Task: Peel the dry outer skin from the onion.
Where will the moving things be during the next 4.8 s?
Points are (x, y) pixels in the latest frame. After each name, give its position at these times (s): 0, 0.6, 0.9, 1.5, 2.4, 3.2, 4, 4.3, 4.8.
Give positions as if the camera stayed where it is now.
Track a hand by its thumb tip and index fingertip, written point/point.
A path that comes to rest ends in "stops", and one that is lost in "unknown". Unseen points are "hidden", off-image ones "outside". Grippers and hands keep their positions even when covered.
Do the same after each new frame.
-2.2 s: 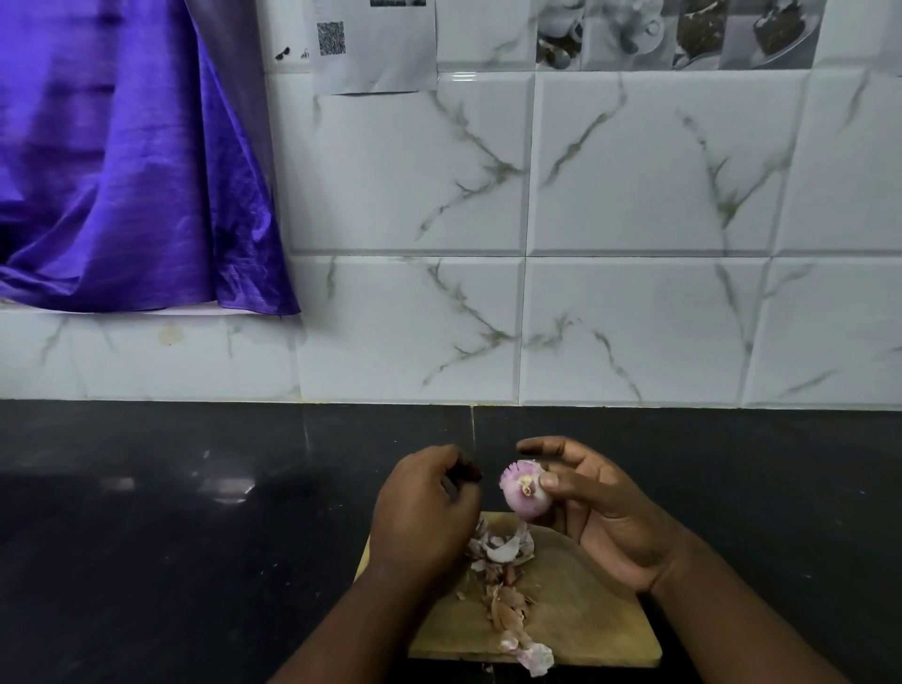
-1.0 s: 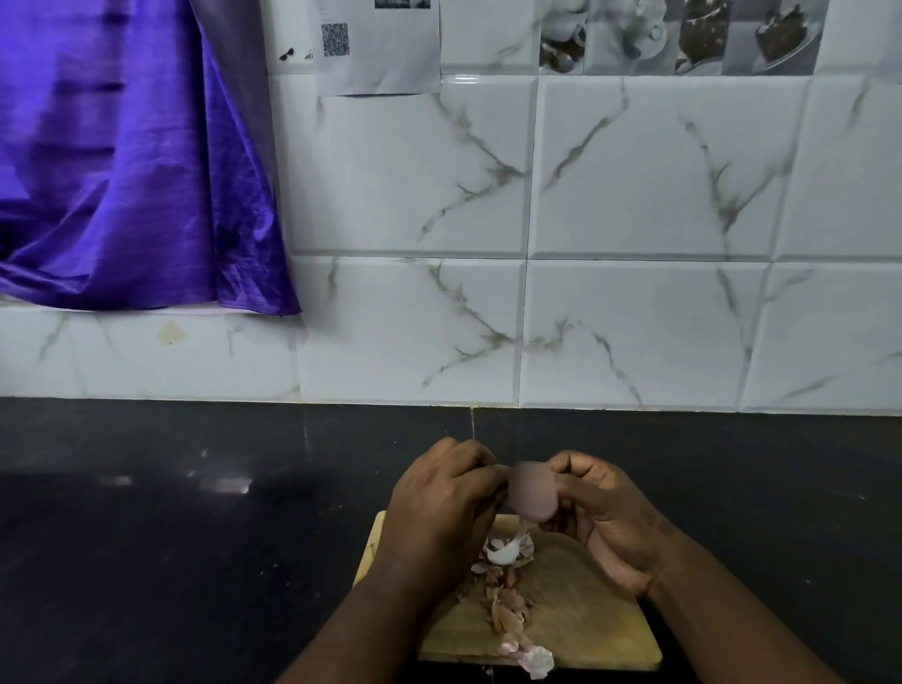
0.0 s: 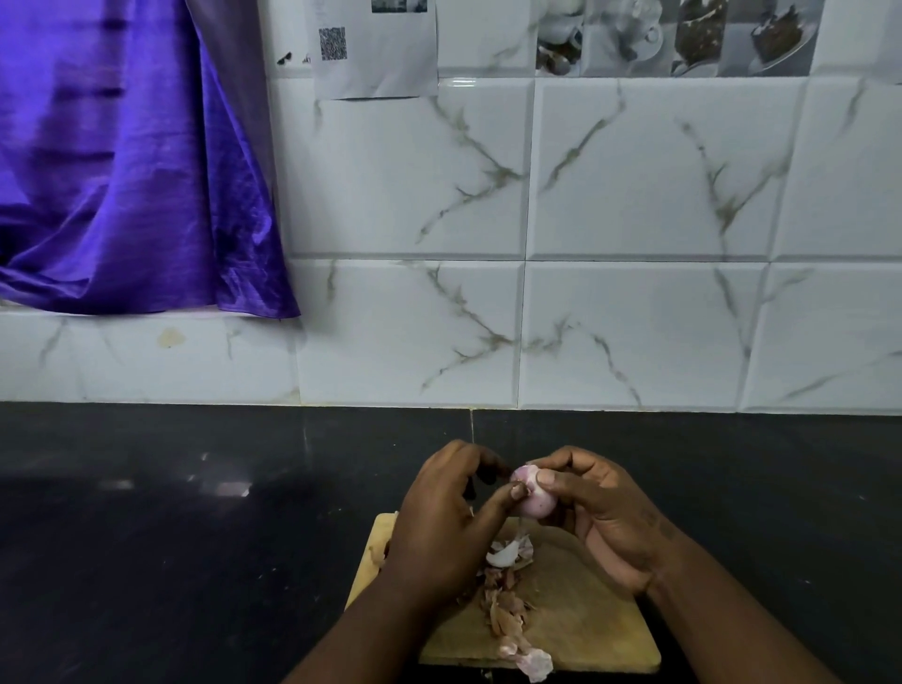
small pink onion: (533, 491) (526, 496) (524, 506) (534, 495) (526, 526) (518, 514) (512, 511) (512, 494) (519, 497)
left hand: (518, 485)/(508, 479) (502, 477)/(494, 483) (477, 482)/(471, 492) (515, 495)/(518, 472) (485, 481)/(481, 478) (496, 472)/(502, 484) (494, 483)/(501, 490) (487, 471)/(498, 478) (516, 498)/(520, 466)
right hand: (531, 486)/(524, 477) (528, 492)/(521, 478) (532, 507)/(512, 485) (537, 483)/(525, 476) (536, 533)/(505, 472) (516, 536)/(534, 415) (500, 533)/(524, 408) (500, 523)/(541, 399) (509, 529)/(551, 394)

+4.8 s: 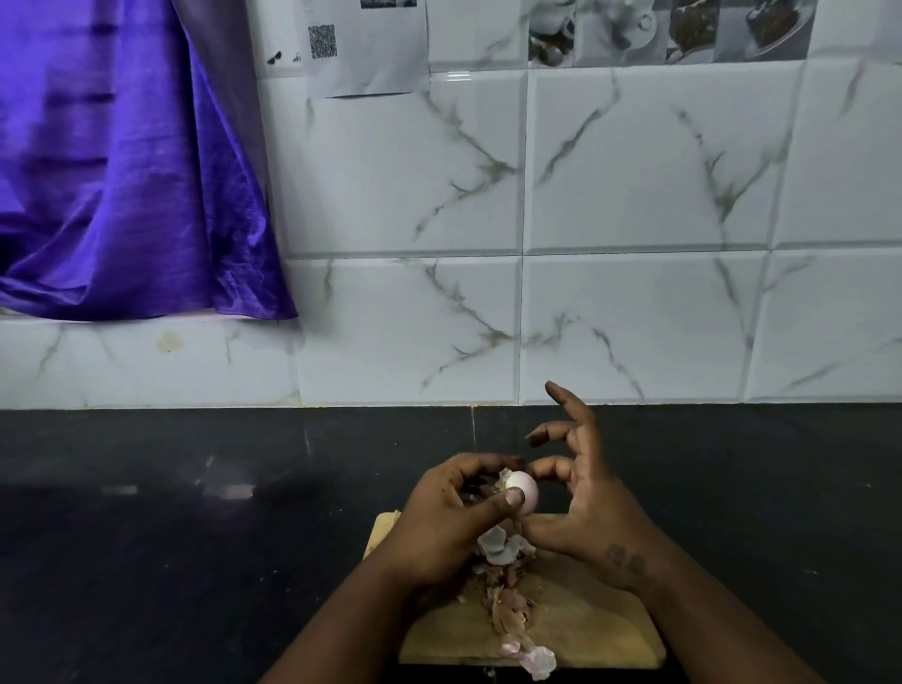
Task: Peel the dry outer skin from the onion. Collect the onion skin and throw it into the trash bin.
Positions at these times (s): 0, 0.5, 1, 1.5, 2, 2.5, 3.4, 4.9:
small pink onion: (519, 494) (519, 501) (521, 492) (523, 497) (513, 495) (521, 494) (522, 497) (518, 459)
left hand: (515, 494)/(519, 462) (495, 488)/(506, 488) (480, 463)/(504, 461) (494, 490)/(503, 489) (475, 482)/(489, 489) (509, 473)/(507, 450) (495, 499)/(488, 514) (501, 472)/(496, 454)
right hand: (509, 525)/(549, 388) (510, 533)/(544, 391) (515, 523)/(554, 387) (517, 522)/(550, 391) (503, 518)/(535, 403) (508, 506)/(527, 406) (513, 529)/(521, 422) (513, 483)/(515, 453)

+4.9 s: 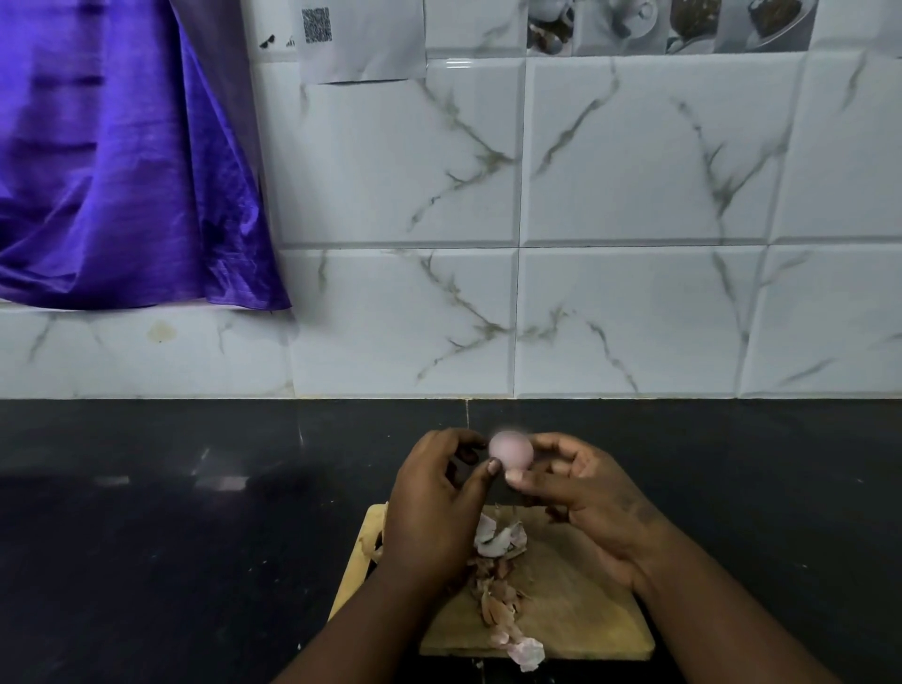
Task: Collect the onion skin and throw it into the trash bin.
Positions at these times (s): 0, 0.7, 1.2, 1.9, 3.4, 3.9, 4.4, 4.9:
small pink onion: (510, 451) (509, 467) (515, 476) (500, 472) (482, 477) (466, 521) outside hidden
pile of onion skins: (498, 573) (498, 573) (496, 588) (496, 534) hidden (414, 553) outside outside
left hand: (494, 464)/(489, 446) (396, 436)/(406, 471) (488, 496)/(471, 479) (509, 548)/(441, 471) (433, 467)/(452, 474) (381, 538)/(403, 520) outside unknown
right hand: (505, 475)/(508, 446) (509, 461)/(505, 477) (512, 473)/(500, 484) (502, 474)/(493, 483) (480, 465)/(460, 495) (489, 515)/(409, 524) outside unknown

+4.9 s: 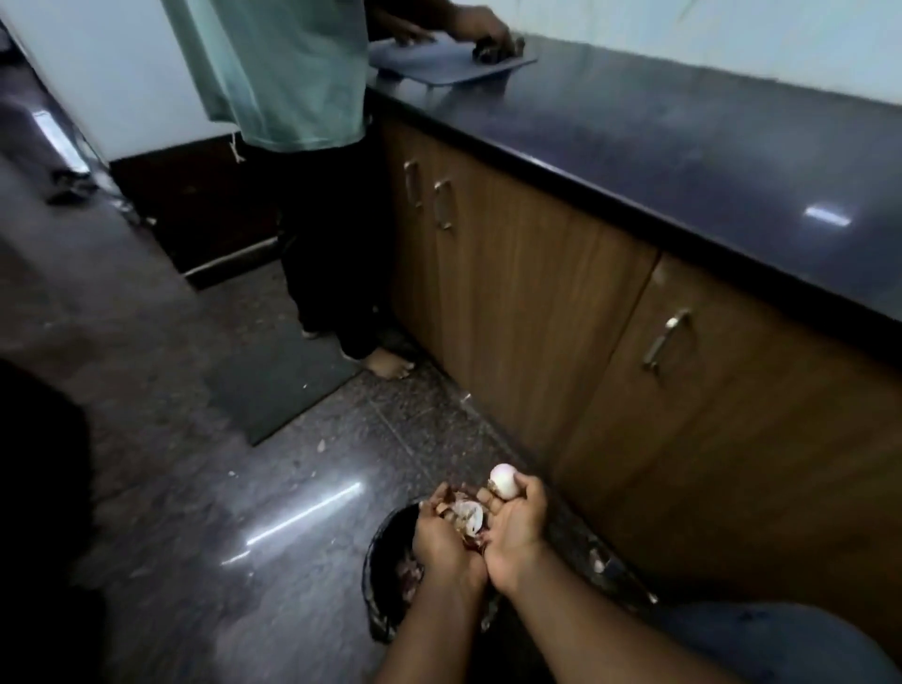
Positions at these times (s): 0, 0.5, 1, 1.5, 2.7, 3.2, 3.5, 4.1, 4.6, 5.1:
small pink onion: (505, 481) (504, 474) (718, 467) hidden outside (480, 472) (451, 477) (835, 377) outside outside
pile of onion skins: (465, 518) (468, 569) (468, 569) (468, 569) (468, 569) (468, 569) (468, 569) hidden hidden hidden
left hand: (442, 499)/(456, 490) (430, 492)/(421, 503) (487, 504)/(460, 479) outside outside (403, 475)/(455, 466) (412, 486)/(428, 479) (788, 377)/(796, 369) outside outside
right hand: (507, 474)/(476, 486) (508, 471)/(481, 474) (740, 466)/(680, 452) unknown

